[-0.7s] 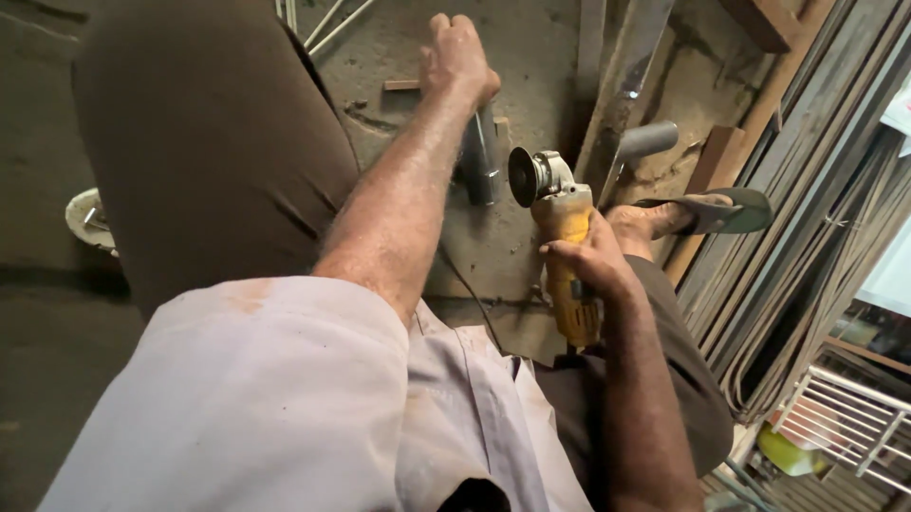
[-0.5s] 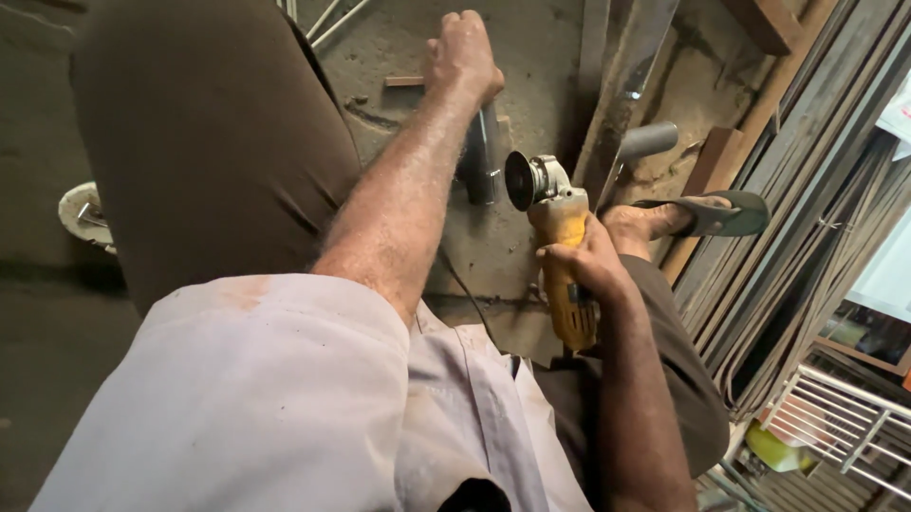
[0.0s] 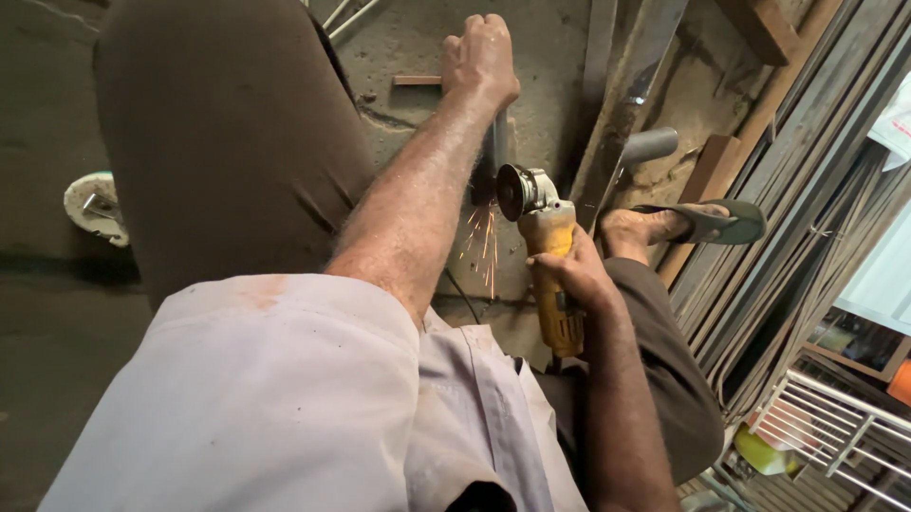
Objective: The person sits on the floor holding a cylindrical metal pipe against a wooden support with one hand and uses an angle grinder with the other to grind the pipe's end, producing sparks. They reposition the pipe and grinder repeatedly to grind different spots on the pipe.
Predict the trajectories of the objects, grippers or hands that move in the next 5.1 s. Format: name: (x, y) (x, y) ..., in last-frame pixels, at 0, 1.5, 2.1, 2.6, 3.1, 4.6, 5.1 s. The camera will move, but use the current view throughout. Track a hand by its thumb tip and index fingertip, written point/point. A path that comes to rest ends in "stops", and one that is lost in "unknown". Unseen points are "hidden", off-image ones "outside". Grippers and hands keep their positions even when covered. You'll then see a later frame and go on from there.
yellow angle grinder: (549, 253) (552, 257) (548, 256) (548, 261) (550, 258) (543, 240) (536, 239)
grey metal pipe with slotted end: (490, 121) (491, 123) (490, 124) (483, 122) (475, 116) (569, 37) (474, 81)
left hand: (506, 78)/(493, 23) (512, 80)/(495, 20) (521, 88)/(497, 24) (504, 75)/(488, 17) (487, 68)/(471, 5) (571, 73)/outside (520, 39)/outside
right hand: (536, 257)/(547, 224) (535, 261)/(546, 231) (529, 260)/(543, 225) (533, 264)/(543, 233) (533, 262)/(543, 234) (527, 227)/(540, 208) (520, 230)/(526, 221)

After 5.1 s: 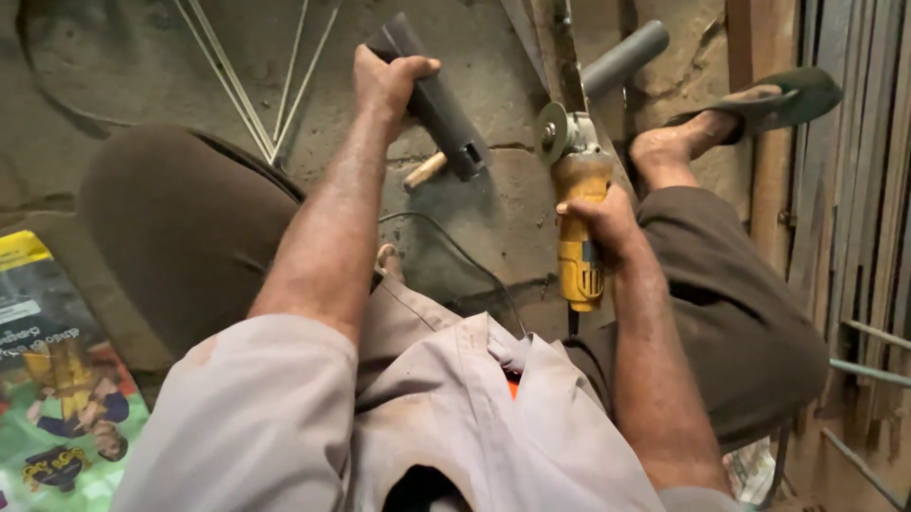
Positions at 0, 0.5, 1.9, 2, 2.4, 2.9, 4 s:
yellow angle grinder: (579, 202) (572, 208) (561, 212) (561, 217) (583, 203) (577, 228) (600, 225)
grey metal pipe with slotted end: (433, 100) (429, 114) (420, 112) (420, 112) (427, 113) (441, 112) (454, 113)
left hand: (445, 43)/(404, 28) (431, 78)/(376, 62) (440, 91)/(388, 80) (445, 96)/(405, 92) (438, 73)/(421, 85) (461, 75)/(420, 85) (474, 80)/(436, 87)
right hand: (557, 201)/(563, 191) (551, 210)/(558, 188) (544, 219)/(553, 194) (542, 223)/(551, 198) (565, 216)/(571, 182) (563, 238)/(564, 204) (582, 236)/(582, 201)

